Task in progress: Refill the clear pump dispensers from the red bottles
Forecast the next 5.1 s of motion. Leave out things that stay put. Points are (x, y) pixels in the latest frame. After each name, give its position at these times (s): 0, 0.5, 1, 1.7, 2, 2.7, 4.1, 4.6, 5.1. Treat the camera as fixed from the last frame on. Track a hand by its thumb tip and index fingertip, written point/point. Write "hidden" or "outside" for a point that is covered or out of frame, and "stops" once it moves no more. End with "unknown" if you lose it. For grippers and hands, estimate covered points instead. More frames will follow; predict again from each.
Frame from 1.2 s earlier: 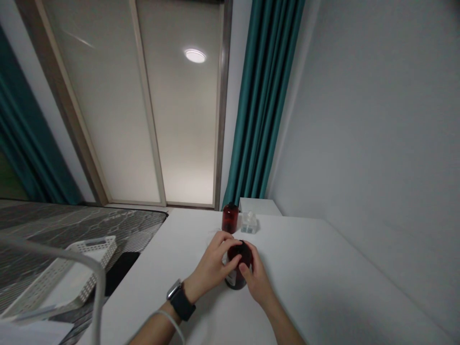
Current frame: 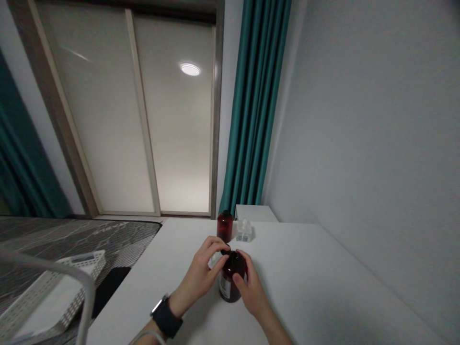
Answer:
red bottle with white label: (232, 278) (233, 278) (232, 277) (235, 270) (238, 263) (244, 250) stops
black bottle cap: (226, 252) (180, 251) (186, 261) stops
clear square dispenser bottle: (215, 260) (215, 260) (215, 260) (215, 260) (215, 260) (214, 257) (215, 271) stops
white pump head with tube: hidden (211, 248) (211, 248) (211, 248) (211, 248) (213, 245) (220, 261) (219, 258) (221, 257)
left hand: (225, 255)/(231, 252) (183, 253)/(184, 251) (188, 264)/(191, 259) (186, 269)/(190, 257) (187, 267)/(191, 257) (215, 263)/(211, 243) (219, 282)/(217, 255) stops
right hand: (234, 273)/(236, 252) (234, 271)/(237, 252) (233, 273)/(237, 253) (237, 263)/(239, 247) (240, 257)/(242, 241) (244, 248)/(251, 233) (216, 264)/(218, 264) (217, 264)/(214, 262) (219, 265)/(223, 246)

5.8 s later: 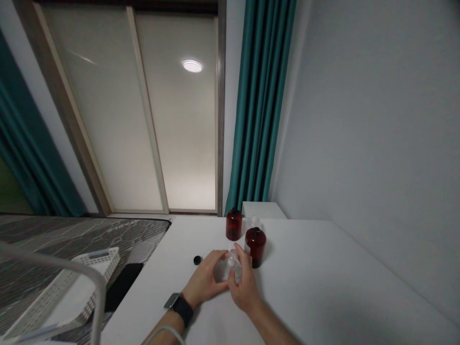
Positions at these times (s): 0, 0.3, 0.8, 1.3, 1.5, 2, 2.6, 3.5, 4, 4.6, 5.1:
white pump head with tube: (232, 259) (233, 260) (234, 260) (232, 261) (233, 259) (242, 258) (248, 256) (249, 255) (247, 255) (240, 257) (228, 265)
left hand: (230, 278)/(231, 255) (228, 281)/(230, 255) (231, 280)/(231, 255) (230, 284)/(230, 257) (231, 283)/(230, 257) (232, 287)/(232, 258) (229, 285)/(230, 259) (230, 284)/(230, 259) (230, 285)/(230, 259) (229, 278)/(226, 252) (227, 272)/(226, 267)
right hand: (232, 269)/(235, 245) (229, 267)/(237, 243) (235, 270)/(241, 243) (229, 270)/(234, 247) (234, 267)/(236, 247) (245, 264)/(252, 245) (250, 260)/(259, 242) (250, 259)/(259, 241) (249, 259)/(256, 242) (243, 259)/(250, 246) (231, 266)/(237, 256)

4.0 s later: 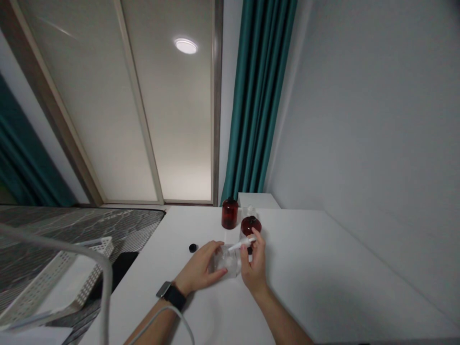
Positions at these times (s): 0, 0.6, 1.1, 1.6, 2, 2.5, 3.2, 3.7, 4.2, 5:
red bottle with white label: (250, 232) (250, 232) (250, 232) (250, 232) (250, 232) (250, 232) (250, 232) (250, 232) (249, 236) (252, 242)
white pump head with tube: (242, 242) (235, 244) (224, 252) (212, 235) (192, 231) (193, 235) stops
left hand: (225, 270)/(226, 247) (224, 264)/(221, 239) (223, 258)/(221, 254) (209, 239)/(206, 242) (185, 236)/(185, 243) (187, 238)/(185, 244) (187, 243)/(188, 240) (189, 241)/(193, 238) (223, 257)/(218, 228) (220, 262)/(222, 244)
right hand: (244, 245)/(252, 230) (238, 246)/(245, 234) (227, 253)/(233, 243) (235, 249)/(240, 233) (233, 250)/(236, 235) (232, 251)/(234, 235) (233, 251)/(233, 236) (253, 241)/(250, 233) (254, 233)/(258, 221) (260, 240)/(259, 224)

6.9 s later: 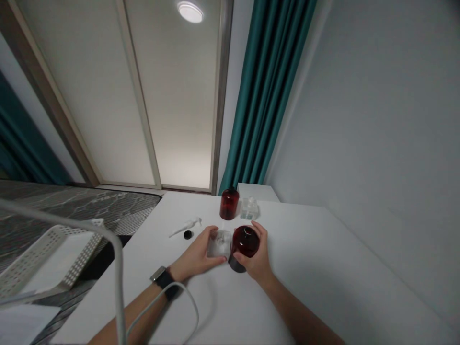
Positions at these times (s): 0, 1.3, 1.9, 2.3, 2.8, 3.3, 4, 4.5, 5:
red bottle with white label: (244, 247) (251, 252) (251, 251) (252, 255) (251, 263) (253, 262) (252, 260) stops
clear square dispenser bottle: (219, 245) (221, 252) (221, 251) (221, 256) (225, 259) (227, 261) (226, 257) stops
left hand: (223, 258)/(219, 230) (224, 265)/(225, 235) (225, 268)/(225, 236) (225, 273)/(226, 239) (229, 277)/(230, 244) (230, 283)/(231, 244) (230, 277)/(227, 242) stops
right hand: (235, 251)/(251, 224) (245, 253)/(256, 230) (242, 257)/(252, 230) (246, 264)/(248, 232) (248, 277)/(242, 249) (252, 275)/(244, 251) (251, 273)/(243, 249) stops

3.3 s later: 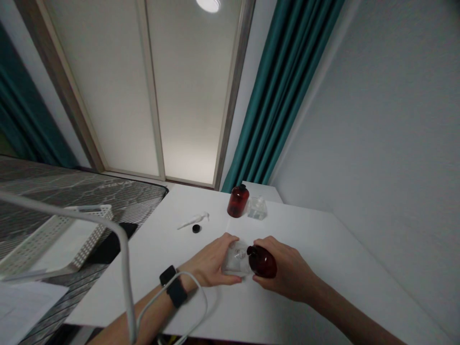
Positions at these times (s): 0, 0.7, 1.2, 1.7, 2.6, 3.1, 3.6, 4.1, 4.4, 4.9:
left hand: (238, 281)/(241, 242) (238, 275)/(236, 240) stops

